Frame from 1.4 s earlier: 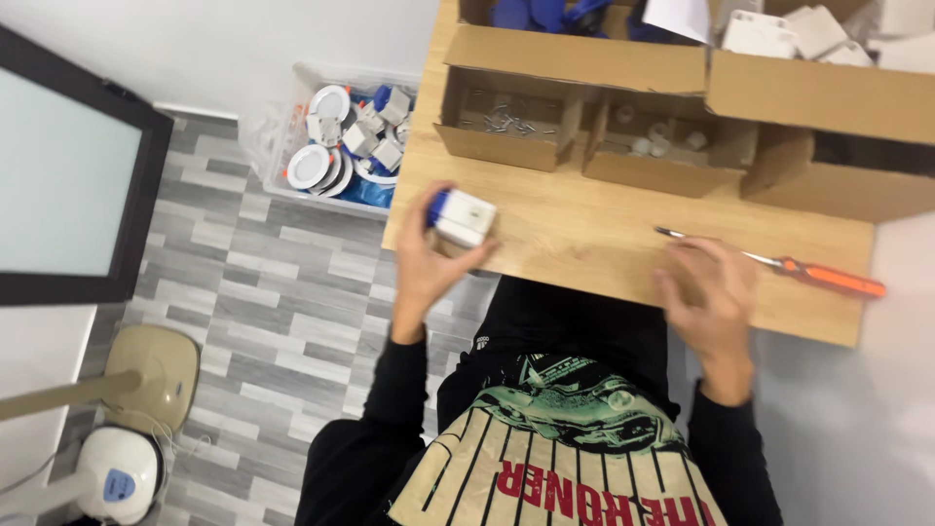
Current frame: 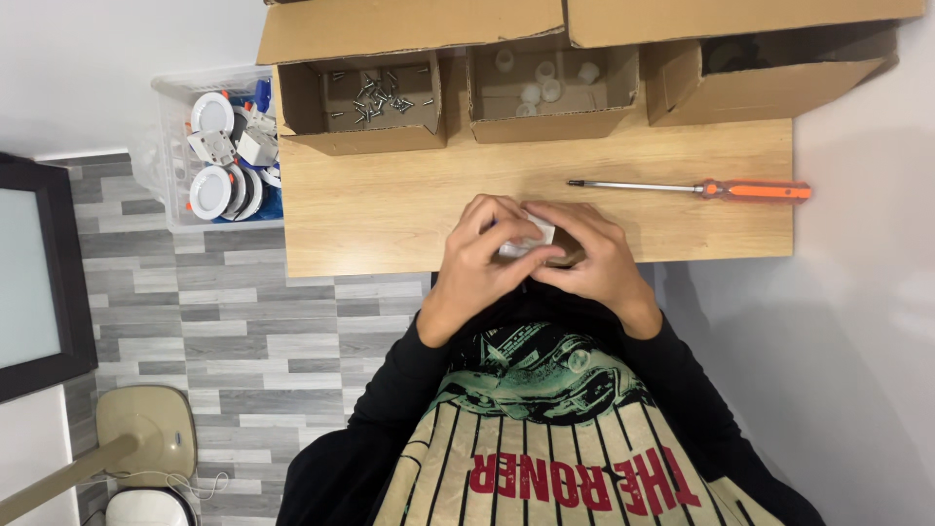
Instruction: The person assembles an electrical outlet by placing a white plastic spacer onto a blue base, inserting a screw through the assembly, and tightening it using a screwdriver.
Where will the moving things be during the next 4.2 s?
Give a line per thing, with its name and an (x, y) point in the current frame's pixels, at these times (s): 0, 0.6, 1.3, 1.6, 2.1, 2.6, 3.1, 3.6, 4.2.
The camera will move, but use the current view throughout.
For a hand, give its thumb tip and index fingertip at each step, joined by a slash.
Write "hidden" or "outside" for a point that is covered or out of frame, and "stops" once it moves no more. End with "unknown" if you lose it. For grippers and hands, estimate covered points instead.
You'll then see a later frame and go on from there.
white and blue outlet housing: (526, 235) (524, 239) (524, 240) (523, 236) (522, 234) (520, 234) (521, 234) (511, 242) (459, 220)
white plastic threaded cap: hidden (535, 238) (535, 240) (492, 217) (416, 177) (492, 111) (507, 87) (522, 63) (522, 63)
left hand: (556, 248)/(541, 232) (549, 251)/(541, 222) (541, 244)/(551, 227) (534, 237)/(523, 219) (385, 164)/(442, 168) (496, 111)/(508, 117) (524, 108)/(544, 98) (533, 257)/(542, 269) (469, 252)/(482, 211)
right hand: (522, 255)/(532, 205) (523, 254)/(532, 207) (521, 255)/(536, 206) (518, 257)/(532, 207) (516, 259)/(532, 205) (514, 264)/(532, 206) (515, 264)/(532, 205) (655, 207)/(685, 170) (696, 202)/(710, 202)

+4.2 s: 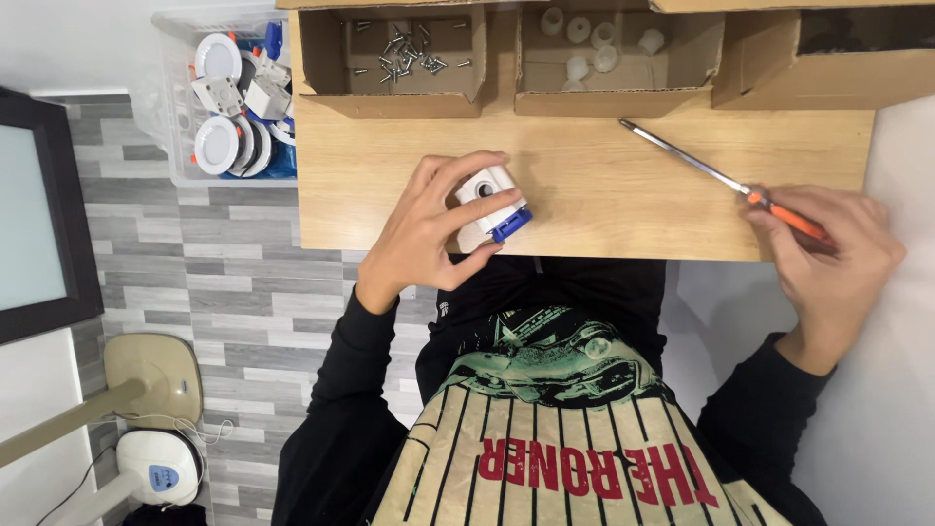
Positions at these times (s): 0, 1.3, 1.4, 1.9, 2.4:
white and blue outlet housing: (492, 205) (524, 190) stops
orange-handled screwdriver: (730, 183) (692, 245) (691, 242) (684, 244) (680, 241)
left hand: (499, 239)/(520, 197) (548, 213)/(541, 168) stops
right hand: (753, 201)/(770, 203) (772, 267)/(778, 254) (768, 265)/(774, 251) (771, 249)/(754, 248) (735, 275)/(753, 256)

